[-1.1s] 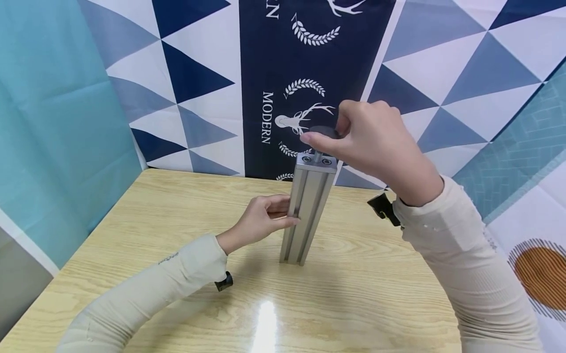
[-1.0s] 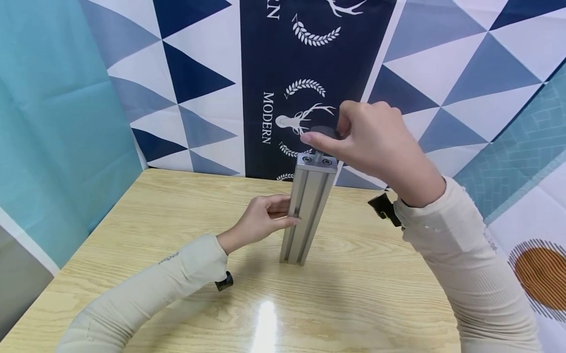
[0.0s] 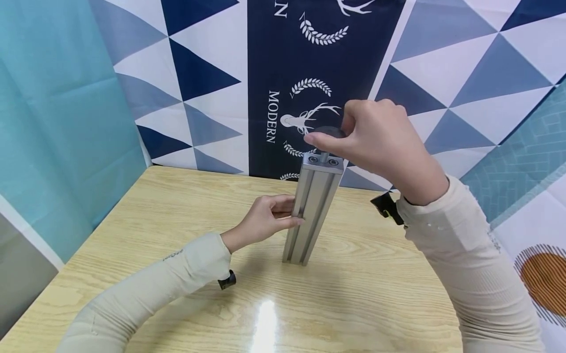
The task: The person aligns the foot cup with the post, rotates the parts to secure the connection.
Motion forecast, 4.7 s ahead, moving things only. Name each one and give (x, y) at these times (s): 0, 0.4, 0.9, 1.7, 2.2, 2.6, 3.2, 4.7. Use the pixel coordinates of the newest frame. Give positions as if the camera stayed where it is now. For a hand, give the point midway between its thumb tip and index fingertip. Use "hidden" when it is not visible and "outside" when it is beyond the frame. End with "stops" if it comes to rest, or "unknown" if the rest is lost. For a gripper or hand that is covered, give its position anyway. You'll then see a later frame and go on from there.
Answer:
right hand: (338, 139) (342, 135) (336, 141) (335, 131) (336, 140) (334, 132) (339, 139) (333, 128)

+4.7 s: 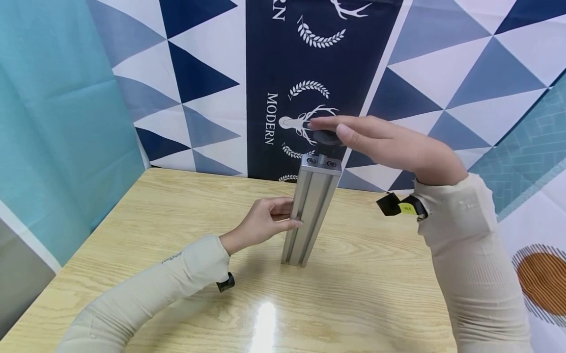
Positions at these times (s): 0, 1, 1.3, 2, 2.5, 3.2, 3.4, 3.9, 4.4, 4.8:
right hand: (331, 130) (332, 131) (329, 137) (330, 136) (330, 137) (333, 131) (332, 140) (335, 138) (332, 140) (333, 146)

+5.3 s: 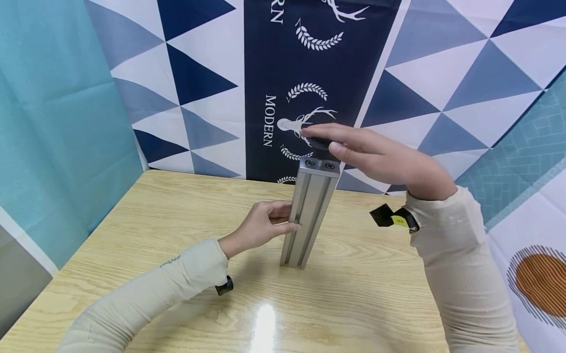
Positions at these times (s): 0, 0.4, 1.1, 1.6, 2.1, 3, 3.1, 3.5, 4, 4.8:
right hand: (325, 138) (324, 146) (328, 138) (329, 149) (328, 142) (329, 147) (329, 148) (331, 138) (333, 147) (331, 150)

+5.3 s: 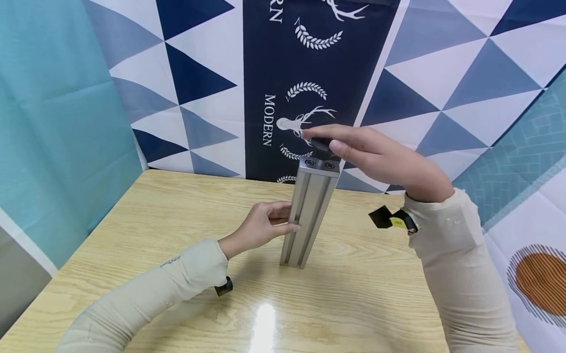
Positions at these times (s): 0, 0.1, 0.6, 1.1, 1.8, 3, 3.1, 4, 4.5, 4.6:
right hand: (325, 137) (324, 142) (329, 138) (330, 146) (326, 143) (328, 138) (328, 140) (331, 144) (333, 147) (332, 141)

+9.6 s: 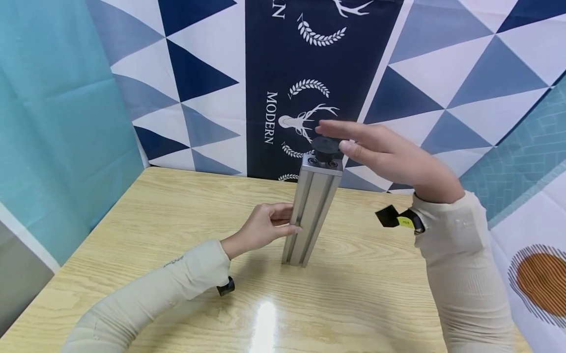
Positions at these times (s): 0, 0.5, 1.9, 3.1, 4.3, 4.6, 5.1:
right hand: (339, 134) (345, 145) (338, 151) (330, 146) (331, 153) (331, 140) (330, 150)

